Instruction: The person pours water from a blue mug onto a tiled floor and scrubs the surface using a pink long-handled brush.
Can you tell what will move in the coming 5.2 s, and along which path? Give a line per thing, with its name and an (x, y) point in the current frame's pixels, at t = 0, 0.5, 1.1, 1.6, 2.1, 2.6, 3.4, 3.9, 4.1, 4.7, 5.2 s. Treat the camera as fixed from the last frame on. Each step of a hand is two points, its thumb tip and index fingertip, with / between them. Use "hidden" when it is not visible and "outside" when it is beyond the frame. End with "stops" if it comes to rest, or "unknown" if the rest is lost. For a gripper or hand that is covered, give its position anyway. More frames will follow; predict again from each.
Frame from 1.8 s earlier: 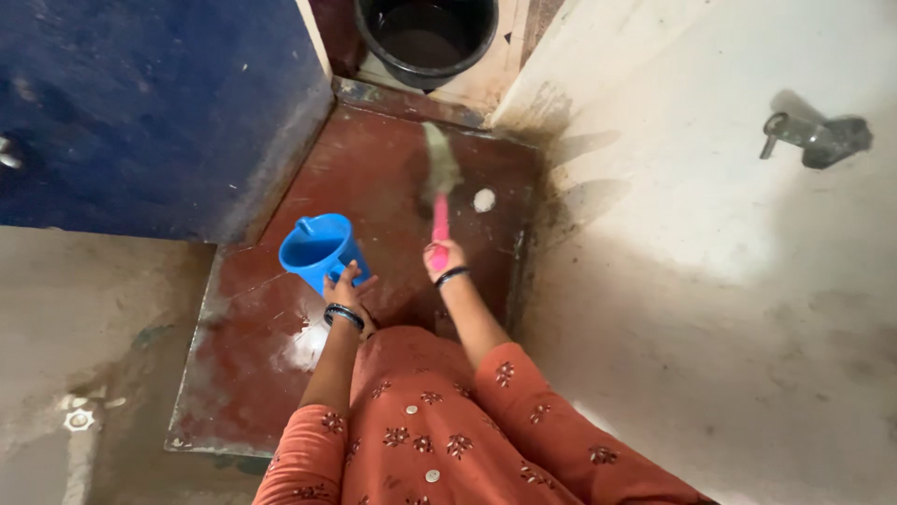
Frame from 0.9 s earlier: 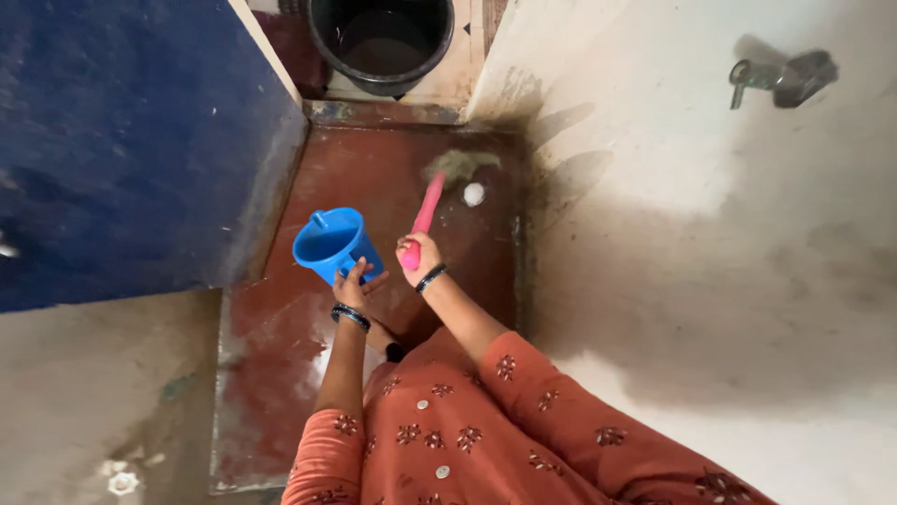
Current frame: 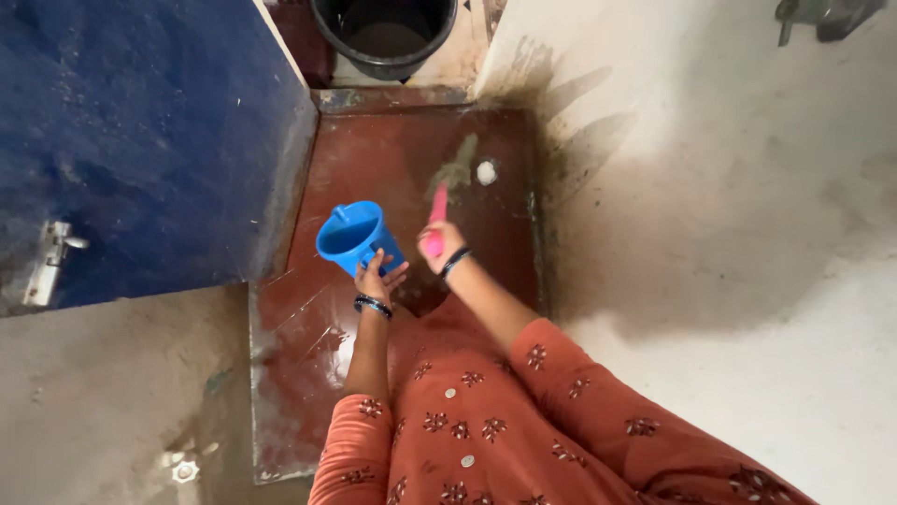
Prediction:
blue plastic mug: (357, 238) (369, 278) (372, 394) outside outside outside outside stops
pink-handled broom: (444, 194) (431, 229) (373, 384) outside outside outside outside (403, 456) (479, 417) (427, 390) (407, 379)
left hand: (380, 250)/(375, 252) (403, 291)/(399, 293) (386, 434)/(403, 419) outside outside outside outside (438, 406)/(437, 402) (487, 349)/(473, 358) (400, 334)/(389, 334) (401, 320)/(392, 323)
right hand: (431, 221)/(433, 222) (431, 254)/(434, 253) (394, 389)/(394, 388) outside outside outside outside (442, 396)/(435, 393) (471, 339)/(466, 345) (402, 322)/(406, 339) (403, 303)/(398, 317)

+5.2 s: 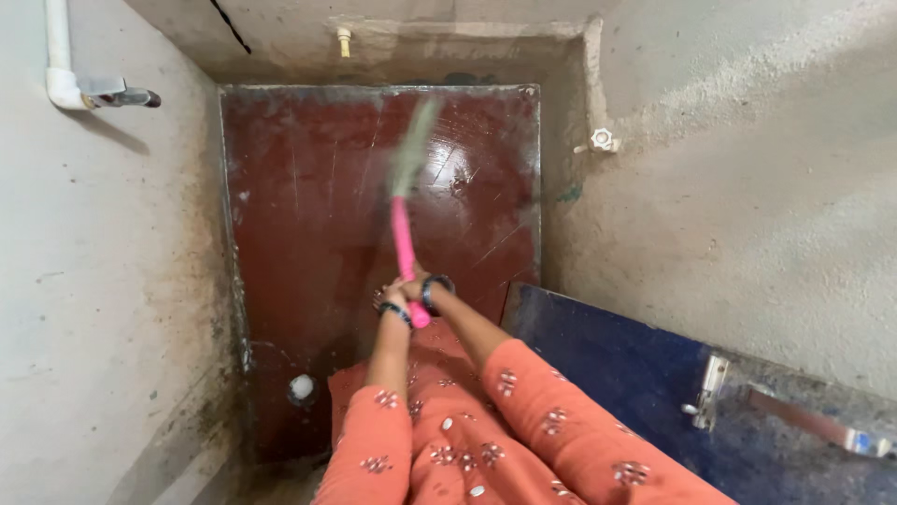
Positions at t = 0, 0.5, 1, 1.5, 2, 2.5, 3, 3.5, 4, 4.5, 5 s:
pink-handled broom: (399, 206) (426, 197) (387, 195) (414, 180) (374, 180) (360, 174) (353, 184) (349, 184) (412, 189) (288, 217) (474, 204)
left hand: (405, 274)/(414, 268) (459, 258)/(456, 254) (403, 257)/(401, 254) (440, 251)/(434, 247) (384, 253)/(391, 256) (391, 245)/(389, 245) (362, 250)/(365, 257) (401, 252)/(400, 250) (402, 245)/(409, 244) (361, 254)/(347, 249) (458, 258)/(462, 251)
right hand: (402, 289)/(407, 269) (454, 282)/(449, 263) (388, 273)/(397, 250) (432, 254)/(420, 256) (380, 260)/(384, 244) (381, 249)/(375, 232) (357, 259)/(367, 235) (389, 257)/(385, 240) (396, 254)/(400, 242) (354, 265)/(352, 246) (449, 259)/(450, 244)

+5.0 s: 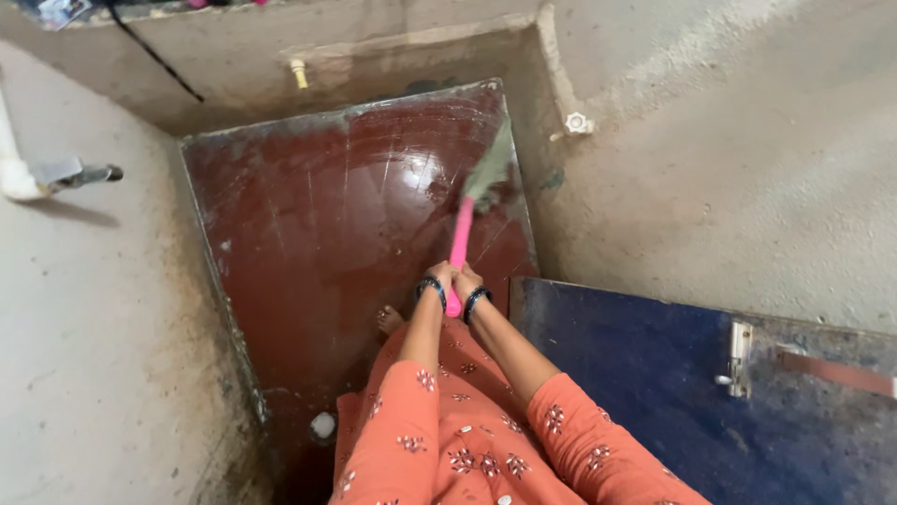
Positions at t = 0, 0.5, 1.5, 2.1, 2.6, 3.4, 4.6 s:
pink-handled broom: (465, 210) (470, 158) (605, 207) (568, 223) (508, 277) outside outside
blue door with speckled back: (715, 393) (715, 393) (861, 494) outside outside outside outside
left hand: (460, 268)/(462, 260) (474, 205)/(472, 209) (649, 248)/(638, 263) (599, 252)/(594, 256) (513, 354)/(513, 344) outside outside
right hand: (451, 271)/(449, 255) (461, 207)/(453, 209) (624, 266)/(627, 279) (573, 279)/(578, 287) (480, 343)/(475, 357) outside outside

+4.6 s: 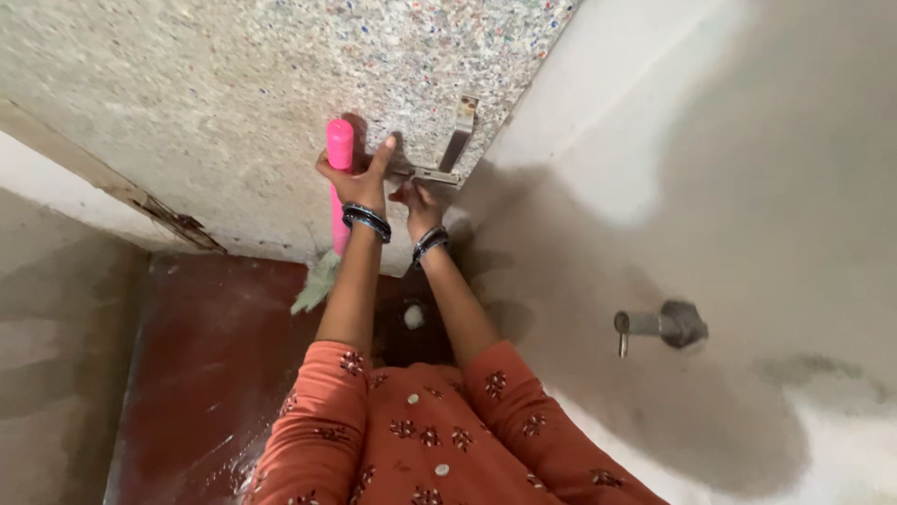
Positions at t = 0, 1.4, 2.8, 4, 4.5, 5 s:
pink-handled broom: (339, 229) (335, 193) (291, 219) (90, 472) outside (97, 475)
blue door with speckled back: (308, 105) (278, 81) (226, 76) outside stops
left hand: (387, 144)/(338, 146) (380, 132)/(335, 145) (300, 160)/(275, 157) outside outside (186, 462)/(196, 462)
right hand: (408, 178)/(397, 185) (425, 183)/(416, 192) (433, 199)/(415, 203) (143, 503)/outside outside (174, 480)/(183, 493)

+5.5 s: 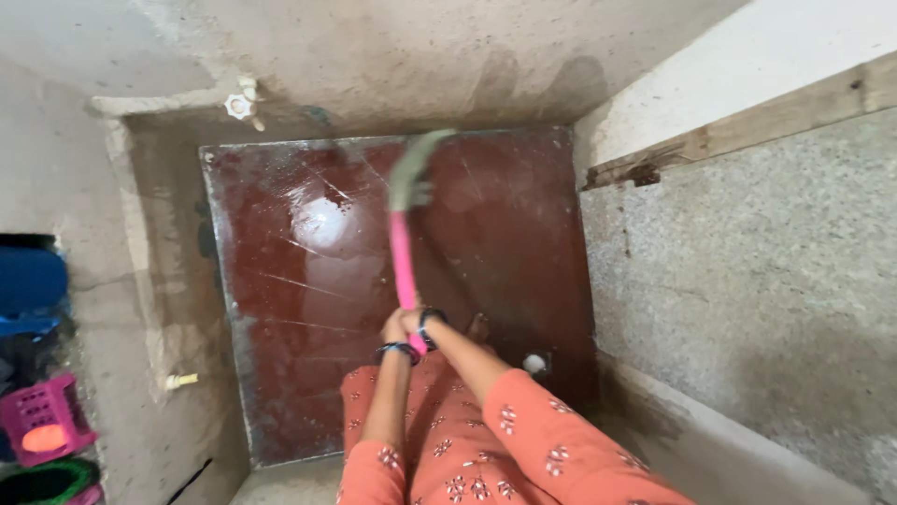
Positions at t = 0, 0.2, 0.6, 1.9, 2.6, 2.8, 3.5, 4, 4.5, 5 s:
pink-handled broom: (399, 227) (314, 250) (439, 224) (590, 216) (556, 226) (594, 225) (349, 248) (220, 281) (202, 288) (210, 301)
left hand: (404, 299)/(412, 303) (357, 304)/(370, 301) (478, 284)/(476, 291) (567, 259)/(565, 266) (585, 285)/(576, 284) (598, 281)/(588, 289) (392, 300)/(385, 302) (284, 324)/(281, 311) (260, 331)/(258, 319) (271, 338)/(272, 330)
right hand: (400, 311)/(396, 306) (357, 314)/(345, 300) (474, 295)/(470, 280) (568, 262)/(563, 258) (585, 286)/(582, 274) (598, 272)/(579, 275) (384, 307)/(380, 292) (272, 340)/(269, 317) (255, 350)/(246, 332) (264, 354)/(260, 335)

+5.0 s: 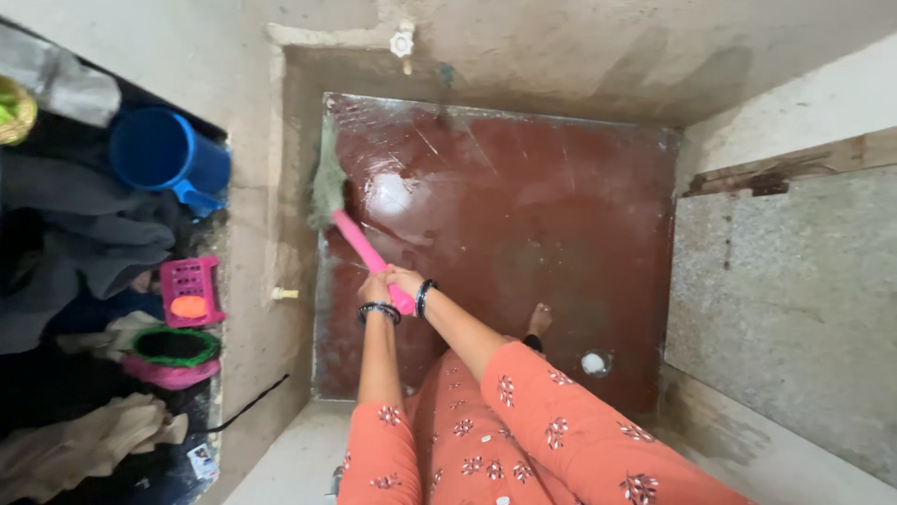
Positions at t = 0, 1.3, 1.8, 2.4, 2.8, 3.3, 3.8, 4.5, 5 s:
pink-handled broom: (343, 222) (464, 252) (668, 248) (473, 277) (661, 238) (488, 256) (518, 191) (404, 287) (446, 182)
left hand: (387, 267)/(388, 261) (510, 286)/(507, 294) (612, 295)/(602, 298) (538, 303)/(541, 310) (628, 297)/(627, 300) (529, 294)/(538, 295) (552, 236)/(554, 237) (472, 271)/(474, 271) (500, 205)/(498, 204)
right hand: (382, 279)/(378, 263) (508, 298)/(499, 282) (653, 287)/(645, 281) (534, 324)/(527, 300) (649, 286)/(636, 283) (524, 305)/(515, 295) (541, 259)/(535, 248) (479, 280)/(463, 278) (509, 221)/(491, 216)

